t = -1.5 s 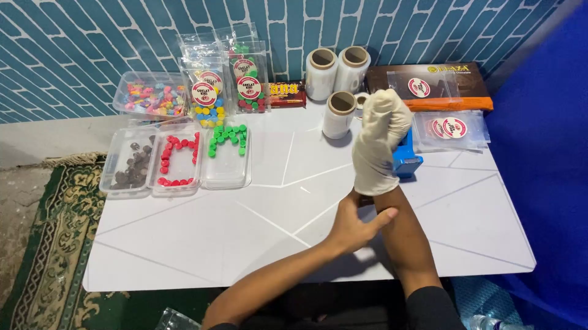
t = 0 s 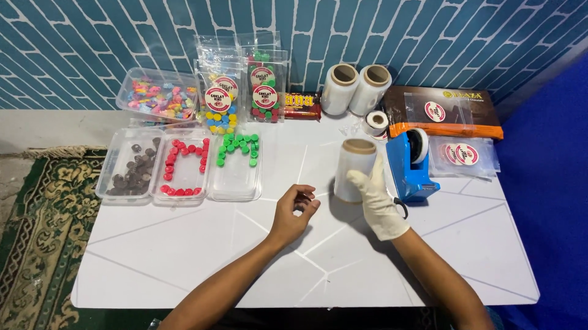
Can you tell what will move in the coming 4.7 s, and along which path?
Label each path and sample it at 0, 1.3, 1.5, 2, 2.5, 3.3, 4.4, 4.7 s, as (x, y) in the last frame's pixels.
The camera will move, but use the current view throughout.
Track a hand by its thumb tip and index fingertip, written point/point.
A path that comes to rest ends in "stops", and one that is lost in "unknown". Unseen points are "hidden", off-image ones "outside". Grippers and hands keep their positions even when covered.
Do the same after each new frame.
roll of clear plastic wrap: (355, 171) (334, 206) (332, 207) (336, 206) (336, 206) (342, 203) (355, 197) (348, 204)
left hand: (318, 201)/(312, 192) (313, 196)/(310, 192) (315, 197)/(312, 195) (303, 190)/(306, 196) (311, 198)/(307, 189) (301, 188)/(302, 182) (315, 215)/(317, 203) (313, 199)/(318, 190)
right hand: (332, 168)/(365, 141) (319, 208)/(330, 183) (314, 213)/(327, 188) (325, 198)/(331, 180) (323, 202)/(334, 186) (333, 197)/(342, 181) (338, 190)/(353, 171) (331, 201)/(345, 174)

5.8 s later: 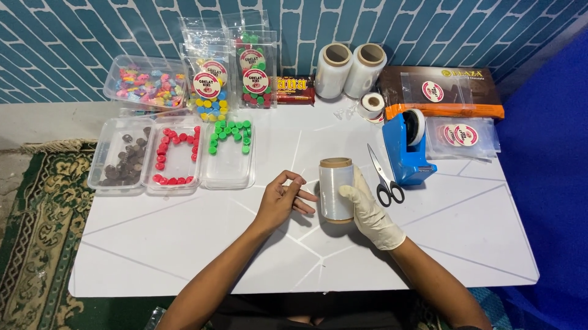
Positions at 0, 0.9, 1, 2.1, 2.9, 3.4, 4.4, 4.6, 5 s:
roll of clear plastic wrap: (336, 190) (338, 188) (340, 188) (341, 186) (344, 184) (347, 163) (348, 154) stops
left hand: (300, 179)/(302, 183) (292, 174)/(295, 180) (294, 176)/(296, 180) (297, 175)/(308, 179) (287, 169)/(299, 174) (277, 162)/(289, 165) (277, 166)/(286, 162) stops
right hand: (328, 188)/(329, 163) (346, 171)/(341, 159) (344, 174)/(343, 160) (338, 173)/(346, 155) (331, 183)/(348, 156) (333, 166)/(353, 139) (370, 174)/(382, 163) (383, 191)/(389, 187) (341, 181)/(371, 145)

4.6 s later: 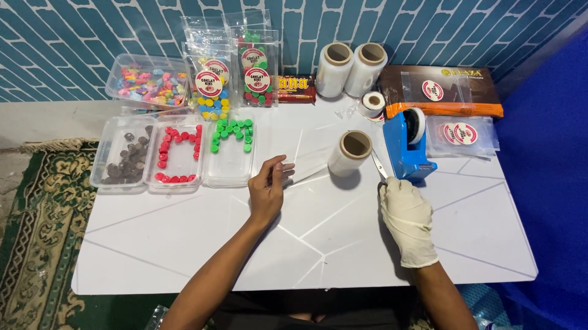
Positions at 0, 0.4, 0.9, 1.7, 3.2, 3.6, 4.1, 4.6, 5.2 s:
roll of clear plastic wrap: (349, 153) (350, 154) (350, 140) stops
black-handled scissors: (384, 178) hidden hidden (392, 184) (347, 186) (344, 184) (346, 193) (340, 185) (337, 185)
left hand: (278, 164)/(287, 159) (278, 161)/(287, 159) (278, 146)/(287, 144) (281, 155)/(286, 148) (277, 151)/(286, 146) (273, 151)/(284, 146) (271, 152)/(280, 148) stops
right hand: (385, 189)/(390, 185) (343, 179)/(373, 144) (332, 159)/(361, 125) (400, 202)/(399, 184) (347, 187)/(344, 193) (343, 183)/(340, 189) (341, 202)/(344, 193) (335, 199)/(340, 188) (334, 193)/(337, 185)

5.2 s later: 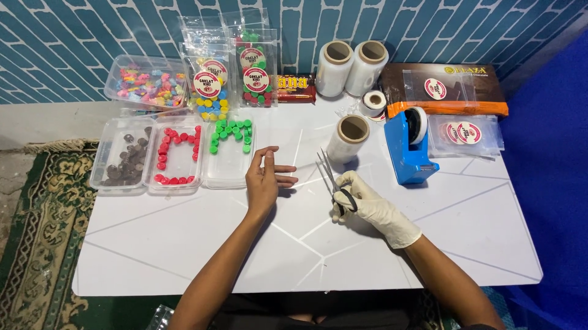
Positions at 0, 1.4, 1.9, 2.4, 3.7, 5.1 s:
black-handled scissors: (335, 186) (330, 185) (330, 173) (342, 155) (317, 206) (307, 195)
left hand: (266, 153)/(276, 149) (266, 154)/(275, 151) (268, 154)/(276, 151) (276, 163)/(284, 165) (290, 183)/(290, 167) (290, 187)/(290, 168)
right hand: (334, 194)/(336, 185) (329, 191)/(333, 183) (322, 186)/(334, 173) (328, 171)/(344, 155) (320, 214)/(330, 219) (312, 200)/(325, 206)

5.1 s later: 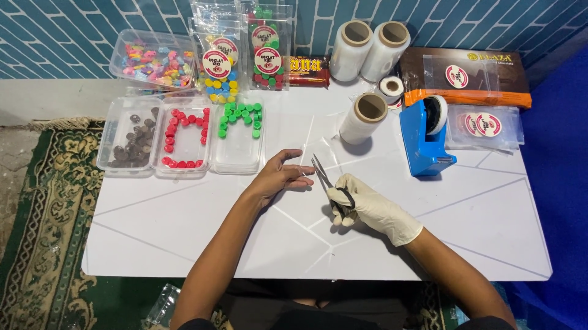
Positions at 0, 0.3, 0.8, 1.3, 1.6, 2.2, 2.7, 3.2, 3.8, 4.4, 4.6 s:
black-handled scissors: (332, 188) (329, 184) (328, 179) (327, 180) (324, 174) (343, 169) (395, 184) stops
piece of clear plastic wrap: (311, 165) (310, 165) (308, 163) (308, 163) (308, 165) (310, 165) (317, 176) (320, 180) (324, 173) stops
left hand: (300, 173)/(300, 154) (301, 173)/(300, 154) (301, 173)/(301, 154) (300, 173)/(301, 154) (300, 174)/(302, 154) (298, 168)/(300, 150) (302, 160)/(310, 155) (311, 165)/(320, 160) stops
right hand: (323, 188)/(335, 194) (322, 187)/(334, 190) (320, 182)/(332, 186) (320, 183)/(334, 179) (317, 173)/(331, 178) (336, 174)/(347, 174) (403, 204)/(400, 187) (367, 183)/(370, 172) (330, 161)/(331, 161) (343, 152)/(337, 154) (341, 158)/(325, 163)

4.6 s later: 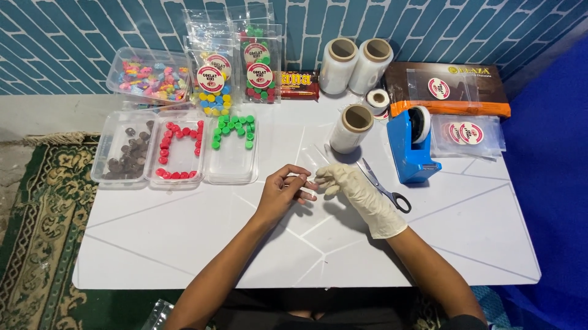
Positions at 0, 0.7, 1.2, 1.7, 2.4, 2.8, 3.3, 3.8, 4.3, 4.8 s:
piece of clear plastic wrap: (312, 181) (312, 192) (312, 192) (314, 192) (318, 177) (317, 171) (318, 169) (321, 169) (319, 174) (319, 173)
round green candy: (216, 145) (216, 145) (216, 145) (216, 145) (216, 145) (219, 144) (222, 144) (299, 153) (321, 180) (321, 180)
left hand: (305, 176)/(310, 174) (306, 180)/(311, 175) (305, 177)/(312, 173) (304, 177)/(311, 171) (269, 159)/(271, 153) (219, 150)/(212, 140) (220, 149)/(215, 139) (297, 162)/(293, 147) (319, 186)/(318, 176) (320, 186)/(318, 176)
right hand: (331, 167)/(317, 173) (321, 175)/(319, 164) (337, 167)/(308, 179) (317, 184)/(315, 178) (326, 174)/(324, 175) (326, 172)/(324, 173) (326, 173)/(324, 174) (331, 169)/(328, 169) (327, 172)/(325, 172) (326, 172)/(323, 170)

